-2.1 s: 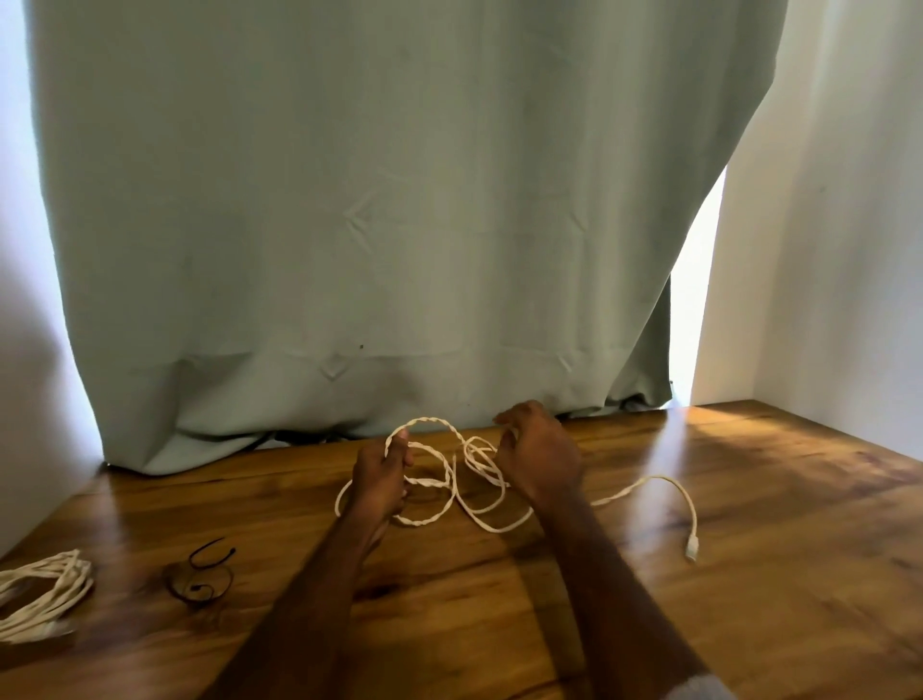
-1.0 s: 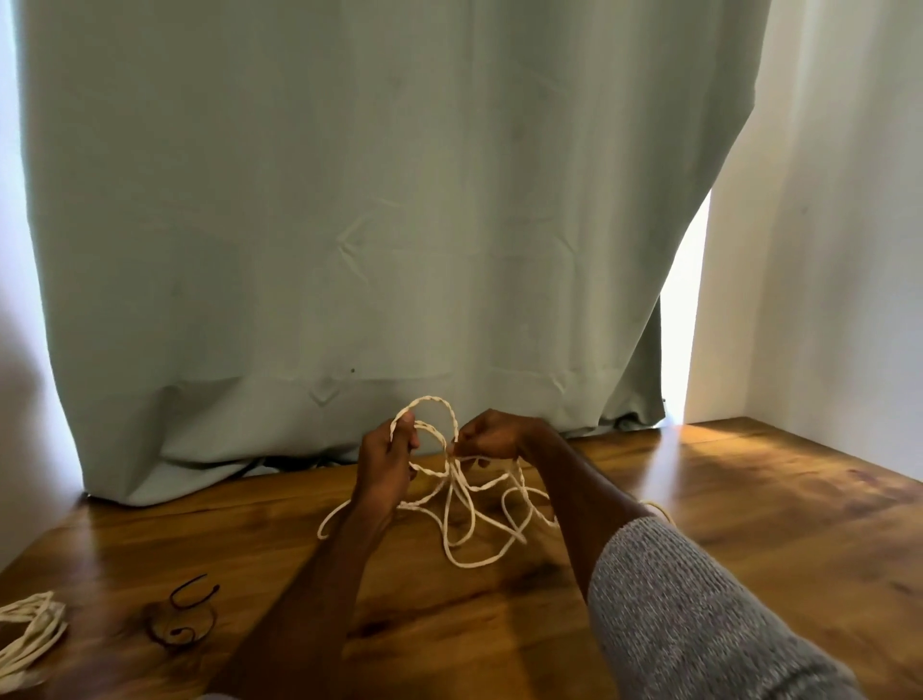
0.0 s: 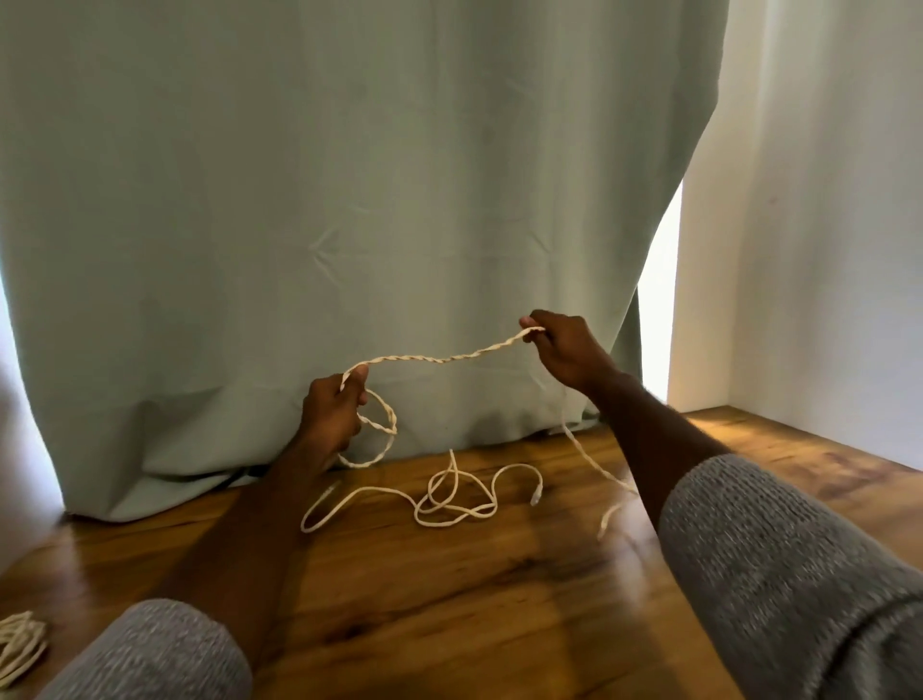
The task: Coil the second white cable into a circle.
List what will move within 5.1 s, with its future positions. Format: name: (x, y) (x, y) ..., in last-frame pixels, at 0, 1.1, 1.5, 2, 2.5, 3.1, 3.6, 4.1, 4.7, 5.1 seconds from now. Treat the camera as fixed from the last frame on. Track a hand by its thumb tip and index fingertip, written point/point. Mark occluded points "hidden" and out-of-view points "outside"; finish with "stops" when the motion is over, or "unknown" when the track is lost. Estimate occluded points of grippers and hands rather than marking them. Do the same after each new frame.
twisted white cable: (425, 359) (423, 485) (434, 508) (376, 483) (393, 522) (393, 485) (444, 467) (431, 453) (467, 436) (468, 462)
left hand: (360, 362)/(366, 397) (402, 433)/(413, 418) (371, 429)/(396, 458) (327, 450)/(352, 462) (343, 443)/(363, 446) (378, 460)/(385, 484) (426, 477)/(423, 519) (399, 478)/(387, 506) (418, 475)/(407, 511) (437, 470)/(428, 503)
right hand: (526, 328)/(524, 343) (431, 443)/(427, 445) (413, 451)/(401, 445) (401, 471)/(386, 472) (392, 559)/(388, 535) (413, 449)/(391, 489) (452, 418)/(459, 424) (453, 433)/(462, 441) (494, 435)/(513, 452) (496, 467)/(476, 410)

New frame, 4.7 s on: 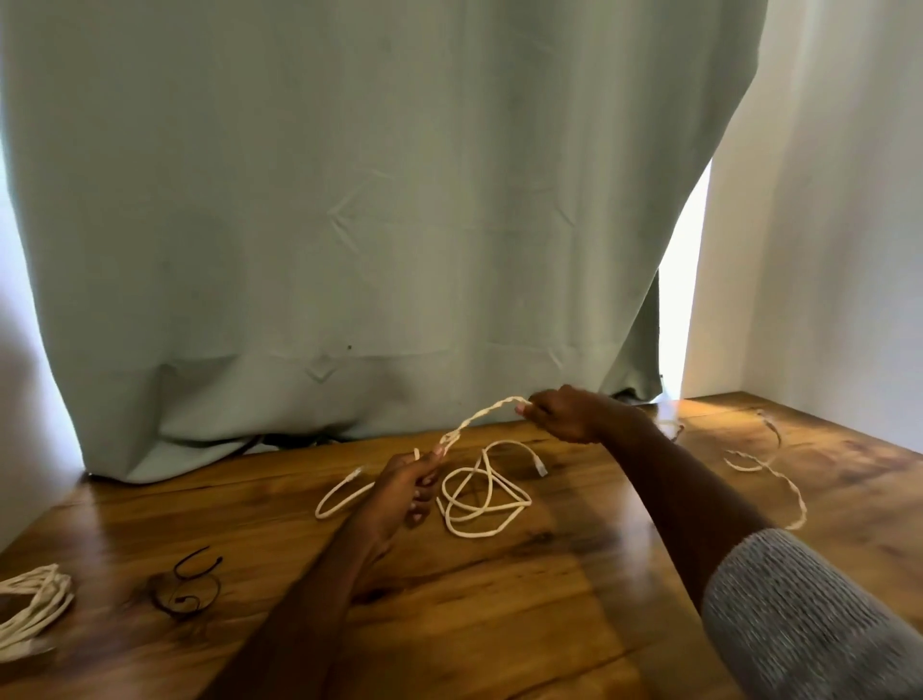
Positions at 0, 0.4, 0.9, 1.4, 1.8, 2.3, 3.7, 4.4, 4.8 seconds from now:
twisted white cable: (487, 410) (489, 435) (497, 460) (471, 453) (468, 436) (451, 440) (537, 378) (549, 379) (547, 382)
left hand: (438, 446)/(427, 481) (458, 442)/(449, 473) (493, 451)/(466, 482) (460, 422)/(442, 452) (451, 405)/(454, 456) (437, 409)/(437, 438) (523, 309)/(537, 296) (540, 343)/(540, 319) (543, 370)/(557, 377)
right hand: (514, 410)/(532, 428) (517, 441)/(498, 383) (483, 442)/(475, 419) (483, 435)/(475, 442) (472, 416)/(459, 439) (456, 410)/(444, 420) (547, 406)/(543, 435) (540, 413)/(566, 354) (567, 357)/(567, 370)

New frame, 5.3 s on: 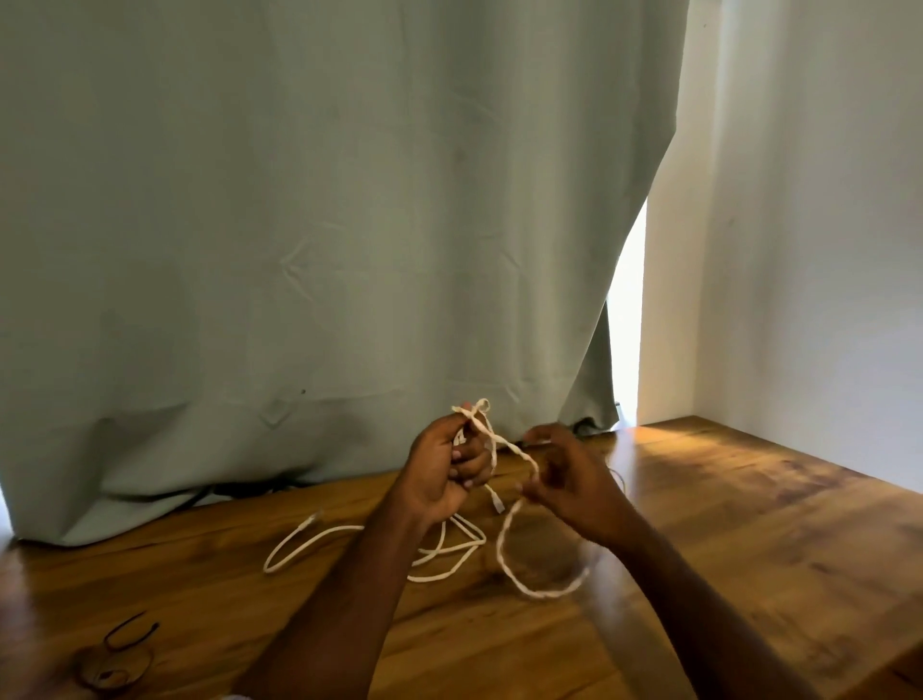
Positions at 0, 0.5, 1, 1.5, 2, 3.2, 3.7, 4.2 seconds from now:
twisted white cable: (493, 440) (472, 451) (451, 361) (405, 457) (411, 449) (339, 492) (295, 461) (244, 491)
left hand: (472, 409)/(478, 434) (446, 415)/(454, 439) (476, 457)/(480, 483) (419, 448)/(423, 474) (392, 430)/(406, 464) (321, 450)/(349, 473) (278, 446)/(309, 429) (236, 456)/(249, 436)
right hand: (515, 480)/(520, 446) (541, 549)/(552, 557) (495, 303)/(489, 308) (418, 392)/(441, 424) (435, 408)/(428, 425) (363, 465)/(342, 487) (355, 468)/(347, 469) (285, 521)/(276, 501)

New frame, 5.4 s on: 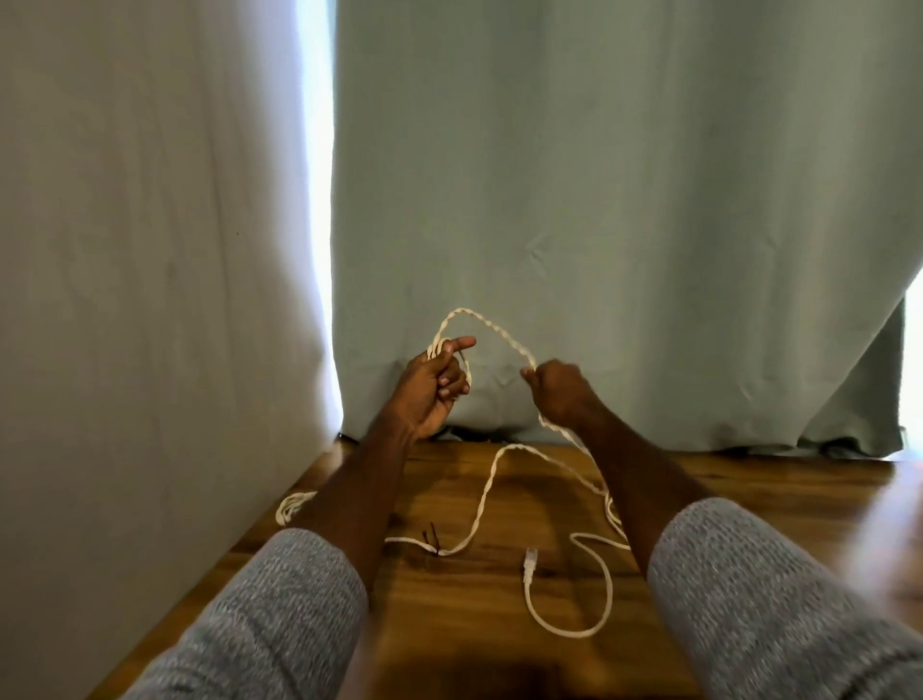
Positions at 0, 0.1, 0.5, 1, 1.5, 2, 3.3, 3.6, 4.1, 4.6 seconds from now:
twisted white cable: (456, 349) (459, 348) (474, 358) (466, 377) (478, 414) (454, 448) (629, 435) (664, 475) (628, 450) (615, 450)
left hand: (450, 350)/(474, 345) (451, 341)/(476, 334) (472, 323)/(489, 311) (476, 361)/(473, 343) (496, 408)/(489, 431) (466, 450)/(459, 462) (610, 415)/(615, 444) (639, 447)/(649, 477) (599, 425)/(610, 465) (603, 434)/(611, 458)
right hand: (525, 365)/(537, 384) (518, 389)/(533, 407) (502, 434)/(518, 442) (491, 438)/(509, 448) (487, 423)/(497, 412) (479, 534)/(460, 512) (715, 445)/(725, 444) (732, 514)/(692, 507) (623, 456)/(626, 438) (602, 433)/(600, 459)

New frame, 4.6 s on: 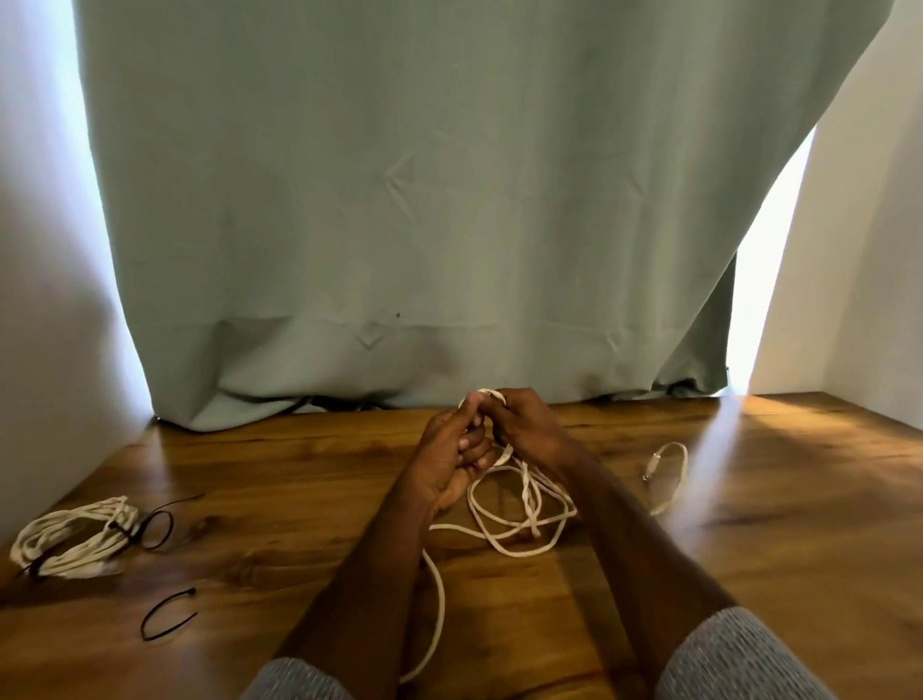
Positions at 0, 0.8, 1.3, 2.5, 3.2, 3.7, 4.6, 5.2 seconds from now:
twisted white cable: (487, 411) (470, 409) (456, 386) (509, 379) (521, 389) (516, 401) (519, 406) (524, 390)
left hand: (474, 394)/(484, 421) (440, 380)/(454, 399) (442, 369)/(466, 354) (527, 389)/(523, 378) (517, 384)/(524, 403) (507, 383)/(523, 397) (504, 354)/(511, 397) (513, 366)/(526, 392)
right hand: (475, 393)/(472, 422) (497, 383)/(482, 401) (494, 459)/(481, 452) (527, 442)/(525, 463) (589, 358)/(584, 356) (515, 411)/(508, 379) (527, 370)/(520, 383) (538, 348)/(535, 386)

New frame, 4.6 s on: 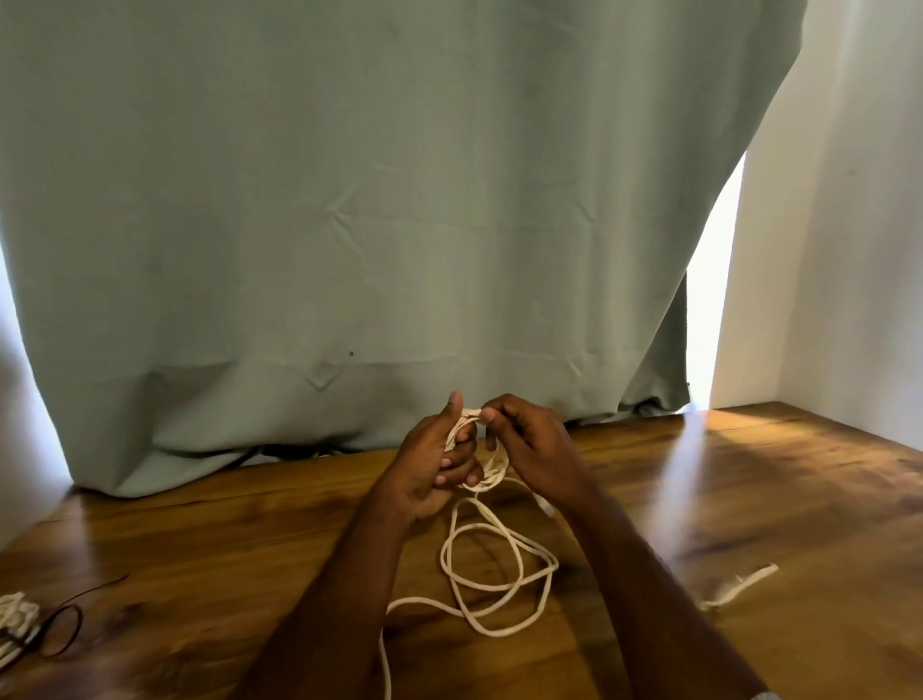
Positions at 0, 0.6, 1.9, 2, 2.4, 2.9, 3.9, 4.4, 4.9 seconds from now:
twisted white cable: (479, 447) (484, 429) (459, 413) (454, 411) (436, 412) (489, 450) (485, 443) (485, 447) (451, 414)
left hand: (459, 392)/(469, 439) (471, 404)/(486, 432) (434, 393)/(454, 400) (434, 391)/(448, 392) (436, 391)/(460, 399) (471, 411)/(480, 450) (470, 411)/(485, 430) (460, 404)/(471, 441) (434, 393)/(439, 401)
right hand: (485, 408)/(479, 422) (495, 384)/(496, 424) (494, 429)/(486, 450) (492, 450)/(489, 456) (482, 475)/(482, 460) (504, 407)/(497, 414) (497, 390)/(487, 441) (503, 396)/(486, 439) (476, 469)/(477, 457)

